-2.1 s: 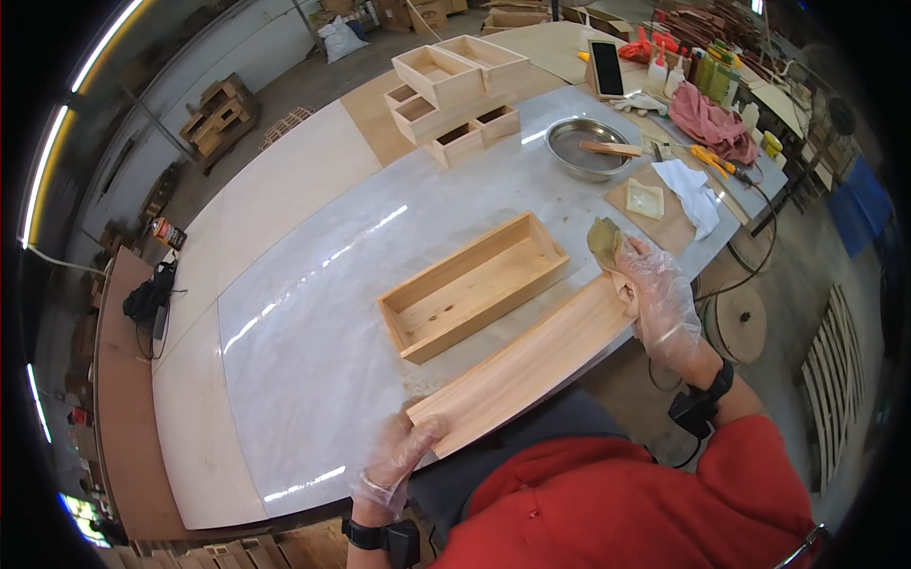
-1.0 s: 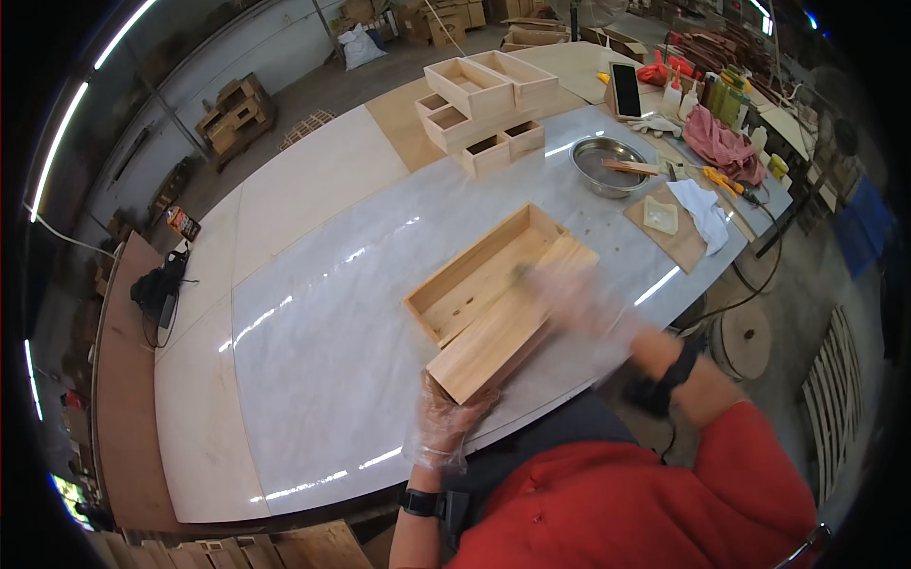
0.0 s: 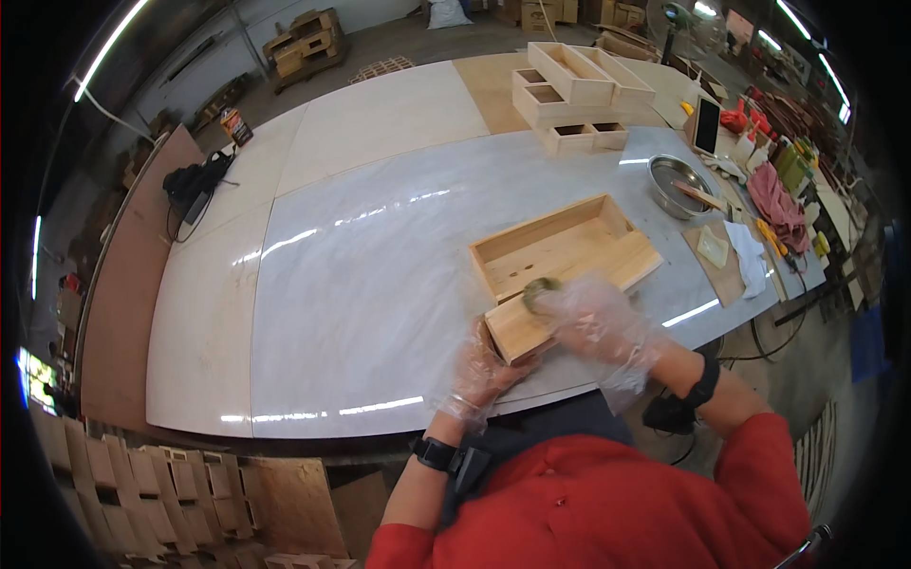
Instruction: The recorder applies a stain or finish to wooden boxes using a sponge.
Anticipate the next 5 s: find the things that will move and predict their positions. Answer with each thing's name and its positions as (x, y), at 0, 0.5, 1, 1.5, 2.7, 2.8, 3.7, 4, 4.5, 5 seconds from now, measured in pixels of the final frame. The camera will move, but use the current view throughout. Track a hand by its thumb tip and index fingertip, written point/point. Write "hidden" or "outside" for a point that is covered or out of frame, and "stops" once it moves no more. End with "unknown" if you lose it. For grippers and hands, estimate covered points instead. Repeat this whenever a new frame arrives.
long wooden box: (575, 292) (584, 285) (571, 296) (562, 296) (555, 278) (558, 256) (605, 250) (628, 253) (607, 214) (617, 234)
green sponge: (541, 294) (503, 309) (617, 273) (616, 281) (600, 264) (609, 226) (621, 199) (627, 182) (611, 239) (630, 168)
left hand: (535, 359)/(506, 313) (541, 352)/(512, 307) (540, 355)/(505, 311) (530, 362)/(499, 317) (577, 352)/(533, 230) (574, 329)/(529, 226) (621, 288)/(588, 235) (640, 298)/(601, 234) (612, 291)/(589, 236) (628, 294)/(590, 233)
right hand: (544, 316)/(545, 309) (521, 344)/(506, 321) (620, 290)/(621, 284) (623, 300)/(619, 278) (633, 289)/(627, 243) (632, 269)/(629, 234) (643, 249)/(624, 226) (650, 224)/(636, 205) (626, 287)/(615, 260) (654, 190)/(643, 166)

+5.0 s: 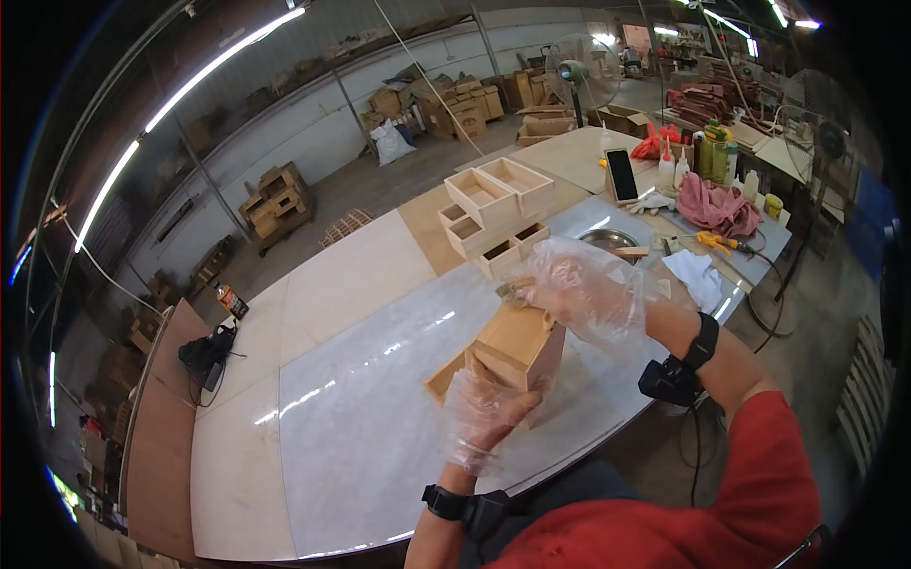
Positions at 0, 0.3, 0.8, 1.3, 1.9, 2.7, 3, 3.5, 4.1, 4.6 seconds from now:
long wooden box: (521, 344) (519, 339) (508, 341) (527, 357) (517, 425) (525, 428) (530, 417) (527, 423) (533, 414) (535, 409)
green sponge: (510, 292) (555, 297) (525, 330) (561, 305) (560, 352) (559, 343) (515, 449) (571, 366) (522, 427) (473, 473)
left hand: (544, 387)/(503, 351) (531, 378)/(493, 345) (532, 381)/(499, 343) (538, 410)/(495, 378) (495, 516)/(455, 460) (511, 494)/(480, 467) (510, 488)/(483, 466) (511, 494)/(477, 466) (510, 486)/(484, 463) (517, 486)/(483, 457)
right hand: (532, 301)/(523, 282) (573, 302)/(564, 297) (541, 358)/(535, 345) (573, 352)/(564, 326) (568, 376)/(556, 363) (551, 389)/(550, 382) (540, 447)/(530, 439) (587, 383)/(576, 371) (542, 446)/(525, 433) (508, 472)/(484, 464)

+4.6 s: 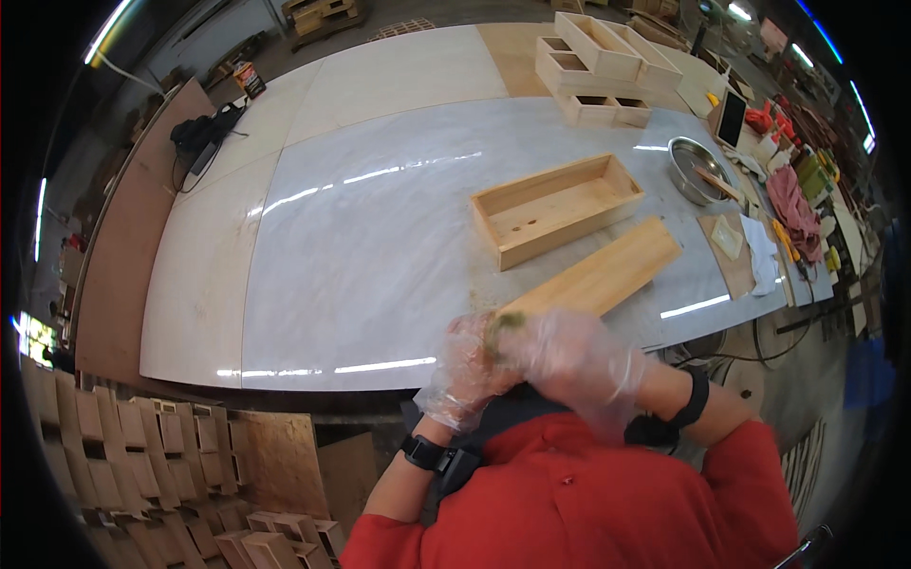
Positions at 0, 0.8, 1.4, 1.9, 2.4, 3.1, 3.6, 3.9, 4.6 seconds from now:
long wooden box: (587, 284) (597, 280) (583, 291) (594, 233) (639, 201) (624, 194) (623, 215) (592, 194) (622, 206)
green sponge: (501, 334) (504, 315) (633, 302) (652, 206) (585, 220) (621, 249) (644, 138) (660, 220) (674, 176)
left hand: (530, 366)/(505, 316) (534, 367)/(511, 314) (544, 362)/(517, 294) (614, 305)/(582, 219) (630, 292)/(622, 232) (625, 271)/(600, 210) (638, 287)/(608, 215) (610, 272)/(576, 196) (615, 252)/(597, 177)
right hand: (542, 348)/(521, 328) (532, 344)/(502, 325) (636, 349)/(637, 311) (662, 272)/(648, 241) (624, 263)/(601, 222) (653, 285)/(647, 247) (668, 180)/(656, 150) (682, 251)/(670, 229) (693, 200)/(673, 173)

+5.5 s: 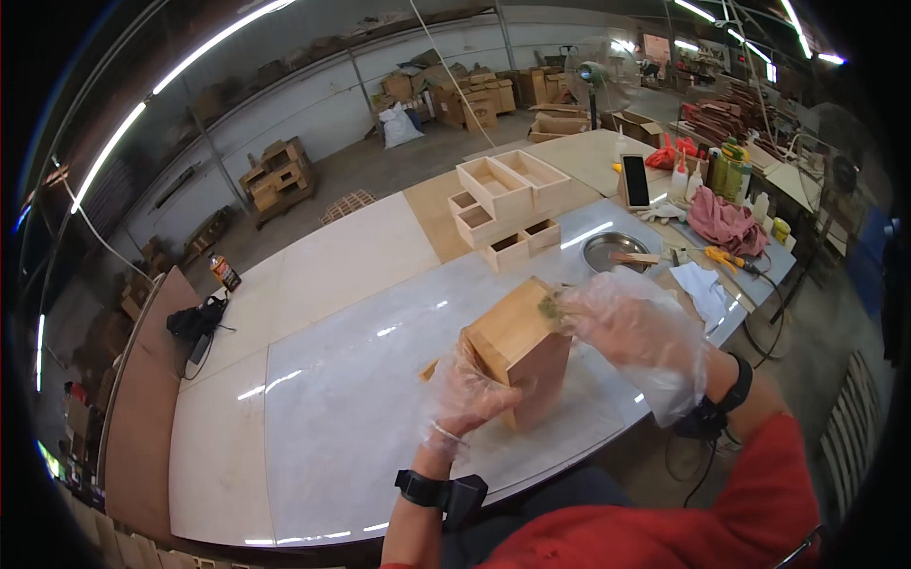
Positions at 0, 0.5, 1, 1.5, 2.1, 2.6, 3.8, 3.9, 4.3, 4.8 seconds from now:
long wooden box: (521, 341) (524, 327) (522, 327) (532, 333) (498, 392) (522, 438) (534, 407) (522, 419) stops
green sponge: (552, 307) (502, 346) (507, 360) (538, 350) (597, 393) (590, 383) (467, 440) (521, 392) (475, 465) (567, 382)
left hand: (529, 378)/(500, 326) (538, 389)/(512, 332) (535, 390)/(505, 342) (551, 393)/(513, 341) (482, 424)/(445, 399) (515, 534)/(505, 519) (508, 474)/(472, 430) (501, 476)/(461, 435) stops
right hand: (574, 320)/(559, 305) (528, 378)/(521, 372) (534, 396)/(527, 382) (566, 378)/(541, 353) (609, 409)/(600, 407) (602, 398)/(595, 383) (495, 448)/(487, 441) (529, 412)/(523, 406) (496, 466)/(484, 459) (579, 405)/(573, 395)

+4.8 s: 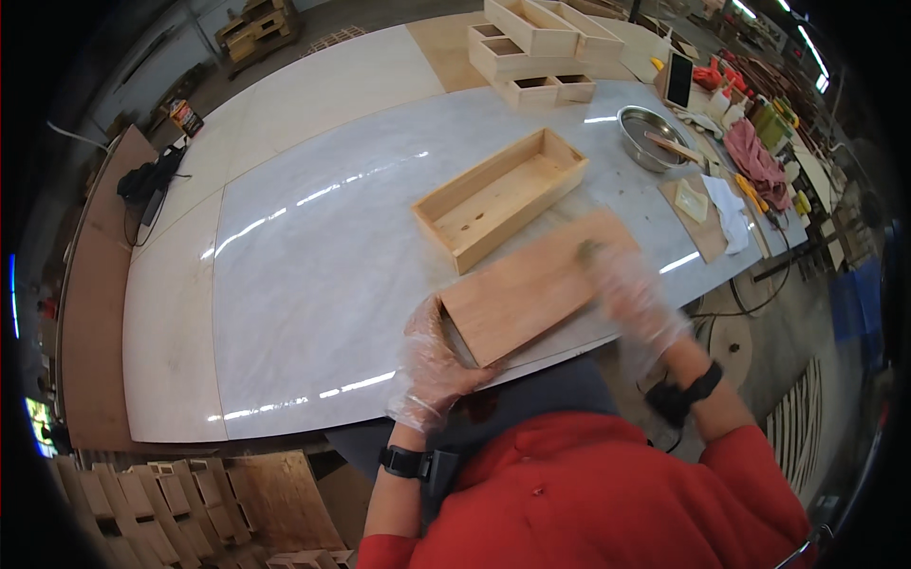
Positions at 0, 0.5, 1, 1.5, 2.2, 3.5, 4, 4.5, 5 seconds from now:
long wooden box: (535, 287) (539, 284) (535, 285) (534, 288) (532, 290) (269, 523) outside hidden hidden
green sponge: (588, 255) (625, 250) (624, 237) (618, 224) (632, 271) (482, 219) (496, 255) (540, 292) (686, 168)
left hand: (501, 357)/(460, 299) (497, 354)/(456, 291) (492, 360)/(453, 299) (493, 366)/(448, 304) (494, 366)/(445, 305) outside/(300, 562) outside (313, 485)/(279, 475) (435, 287)/(439, 240)
right hand: (597, 285)/(592, 272) (612, 282)/(606, 264) (611, 269)/(597, 235) (612, 245)/(612, 230) (638, 298)/(636, 271) (499, 245)/(484, 224) (510, 260)/(493, 244) (550, 296)/(539, 287) (688, 180)/(687, 174)

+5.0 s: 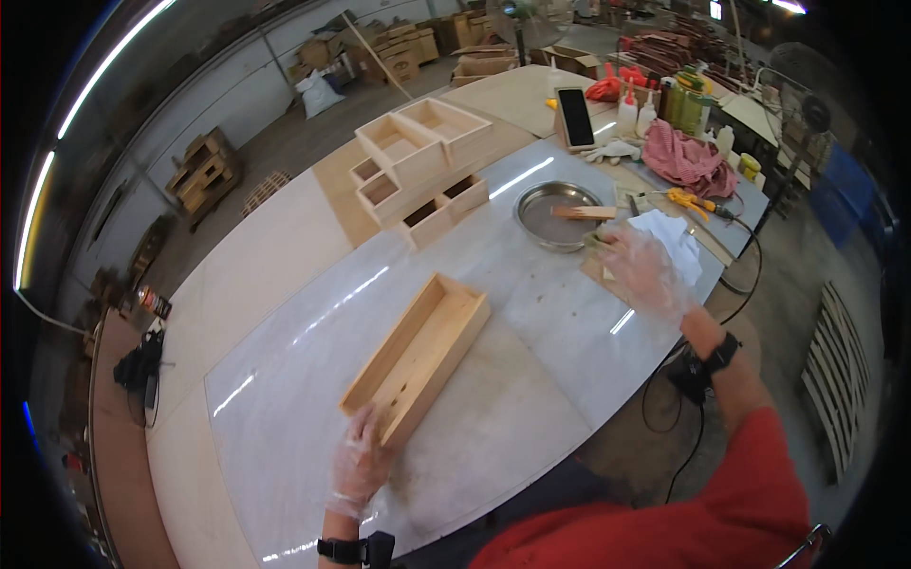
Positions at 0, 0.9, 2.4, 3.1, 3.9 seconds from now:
long wooden box: (416, 358) (425, 364) (454, 400) (461, 389) (464, 382)
green sponge: (594, 240) (581, 214) (456, 320) (504, 285) (435, 390)
left hand: (390, 449)/(377, 412) (399, 464)/(394, 444) (466, 482)/(423, 457) (471, 481)/(427, 455) (466, 473)/(424, 450)
right hand: (599, 255)/(599, 243) (582, 218)/(581, 212) (459, 358)/(461, 348) (514, 314)/(517, 304) (451, 425)/(445, 415)

